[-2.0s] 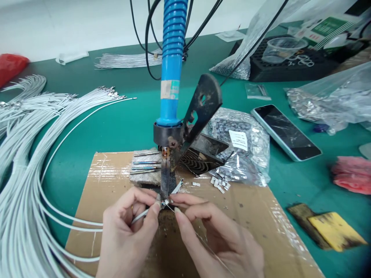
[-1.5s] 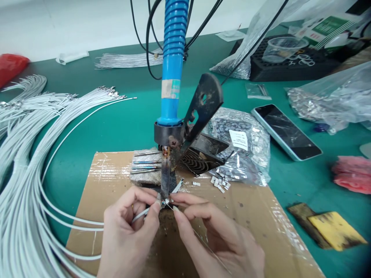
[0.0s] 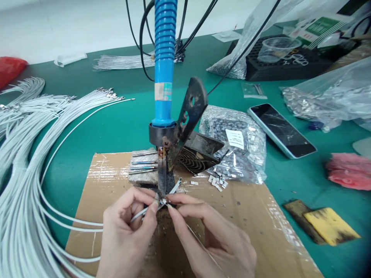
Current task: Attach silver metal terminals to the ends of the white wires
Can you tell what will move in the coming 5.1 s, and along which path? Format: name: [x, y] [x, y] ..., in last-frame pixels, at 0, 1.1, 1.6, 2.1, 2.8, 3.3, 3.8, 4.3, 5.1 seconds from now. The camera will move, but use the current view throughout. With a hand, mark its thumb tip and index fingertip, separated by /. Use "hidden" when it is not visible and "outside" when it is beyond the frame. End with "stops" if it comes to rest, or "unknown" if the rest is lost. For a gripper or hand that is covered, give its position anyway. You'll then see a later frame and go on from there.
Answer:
white wires with terminals: [139, 215] outside hidden hidden hidden hidden hidden hidden hidden
pair of white wires: [87, 226] [87, 226] [94, 235] [91, 253] outside outside outside outside outside
thin solder wire: [198, 239] hidden [262, 240] [258, 253] [246, 249] [209, 238] [206, 234] [205, 235] [210, 235]
silver metal terminal: [164, 202] [195, 268] outside outside outside hidden hidden hidden hidden
silver metal terminal: [194, 183] [198, 196] [201, 207] [205, 207] [191, 217] [166, 199] [166, 199] [165, 200] [169, 199]
left hand: [158, 204]/[156, 209] [175, 251]/[178, 267] [132, 225]/[132, 223] unknown
right hand: [174, 210]/[173, 219] [211, 217]/[201, 218] [217, 209]/[213, 211] [209, 207]/[205, 208] [190, 213]/[191, 216] [169, 198]/[167, 199] [170, 199]/[166, 200] [172, 200]/[167, 201] [174, 200]/[170, 200]

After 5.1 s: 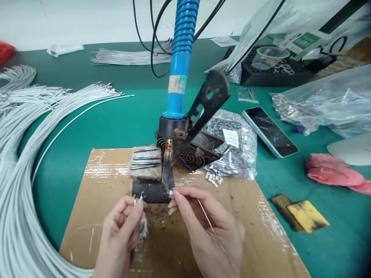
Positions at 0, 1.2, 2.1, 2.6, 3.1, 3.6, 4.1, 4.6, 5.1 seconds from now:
pair of white wires: [80, 271] [78, 272] [86, 263] [88, 259] [90, 257] [88, 259] [87, 262] [84, 264] [145, 202]
thin solder wire: [210, 225] [199, 238] [193, 247] [206, 234] [204, 235] [202, 235] [203, 237] [206, 234] hidden
silver metal terminal: [171, 192] [159, 215] [162, 210] [172, 192] [169, 190] [168, 192] [167, 193] [170, 190] [188, 209]
left hand: [145, 198]/[139, 215] [159, 208]/[154, 221] [161, 204]/[157, 216] [159, 198]/[153, 205] [158, 199]/[153, 205] [158, 198]/[153, 206] [157, 199]/[154, 206] [155, 199]/[153, 206] [153, 206]/[147, 203]
right hand: [175, 193]/[172, 193] [161, 210]/[158, 218] [179, 223]/[178, 239] [188, 206]/[190, 221] [186, 206]/[189, 226] [185, 205]/[189, 228] [185, 206]/[188, 230] [190, 205]/[193, 225] [258, 222]/[251, 221]

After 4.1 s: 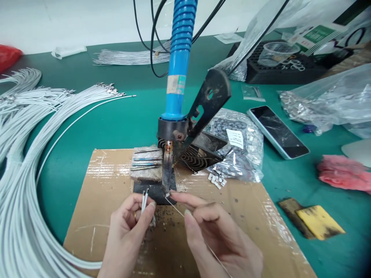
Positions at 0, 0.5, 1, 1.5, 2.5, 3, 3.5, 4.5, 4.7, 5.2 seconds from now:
pair of white wires: [86, 263] [84, 265] [142, 203] outside [82, 265] [81, 268] [84, 273] [87, 275] [87, 276] [91, 270]
thin solder wire: [204, 242] [207, 239] hidden hidden [207, 234] hidden hidden [221, 252] [220, 257] [205, 270]
scorched yellow sponge: [320, 222] [320, 222] [320, 222] [321, 224] [165, 208] [258, 206] [310, 222] stops
silver metal terminal: [168, 195] [171, 192] [190, 211] stops
left hand: [157, 201]/[154, 208] [156, 201]/[154, 207] [154, 208]/[148, 204] [152, 206]/[146, 207] [158, 209]/[156, 201] [154, 200]/[147, 197] [163, 212]/[157, 223] [181, 241]/[162, 254] [174, 236]/[162, 254] [168, 227]/[164, 248]
right hand: [186, 209]/[189, 234] [191, 208]/[194, 229] [264, 227]/[257, 226] [324, 215]/[347, 221] [179, 209]/[175, 206] [261, 210]/[276, 204] [290, 227]/[268, 221] [168, 241]/[167, 249] [174, 236]/[171, 253] [175, 231]/[169, 242]

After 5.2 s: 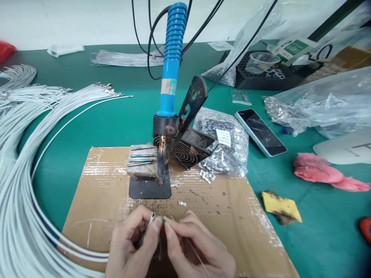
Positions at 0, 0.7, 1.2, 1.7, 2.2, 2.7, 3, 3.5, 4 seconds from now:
thin solder wire: [194, 250] [175, 211] [216, 242] [202, 232] [194, 240] [209, 239] [216, 238] [213, 243] [209, 243]
silver metal terminal: [182, 204] [180, 205] [178, 205] [169, 220] [165, 221] [178, 220] [184, 219] [170, 221] [169, 222]
left hand: [162, 215]/[159, 236] [171, 225]/[162, 231] [160, 211]/[151, 219] [164, 212]/[153, 222] [168, 212]/[156, 225] [174, 218]/[160, 228] [168, 217]/[156, 223] [169, 224]/[160, 230] [167, 221]/[162, 228]
right hand: [168, 220]/[163, 229] [172, 219]/[170, 239] [183, 202]/[183, 210] [167, 214]/[163, 219] [162, 217]/[158, 224] unknown

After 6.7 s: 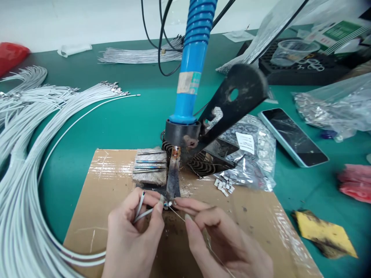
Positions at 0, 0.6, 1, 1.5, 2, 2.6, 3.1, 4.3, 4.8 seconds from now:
thin solder wire: hidden [205, 240] [206, 241] [208, 244] [207, 244] [208, 245] [208, 245] [207, 245] [208, 248]
left hand: [164, 204]/[163, 212] [163, 202]/[164, 210] [160, 200]/[163, 208] [156, 199]/[161, 209] [165, 206]/[163, 210] [164, 204]/[162, 210] [165, 204]/[163, 210] [165, 204]/[163, 211] [156, 202]/[161, 212]

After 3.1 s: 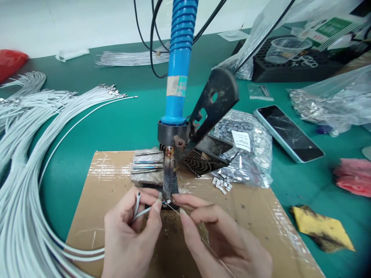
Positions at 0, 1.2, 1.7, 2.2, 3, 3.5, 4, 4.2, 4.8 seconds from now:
pair of white wires: [88, 255] [88, 256] [87, 257] [87, 257] [88, 259] [87, 257] [86, 259] [86, 259] [85, 264]
thin solder wire: [204, 242] [204, 241] [204, 244] [204, 244] [204, 245] [203, 244] [204, 244] [202, 245] [213, 246]
left hand: [163, 203]/[160, 210] [163, 204]/[160, 210] [155, 201]/[159, 211] [162, 204]/[161, 211] stops
right hand: [182, 211]/[185, 232] [181, 212]/[184, 228] [180, 212]/[182, 229] [180, 213]/[181, 226] [180, 210]/[180, 226] [179, 211]/[180, 223] [178, 210]/[177, 222] [179, 211]/[176, 222] [190, 208]/[190, 216]

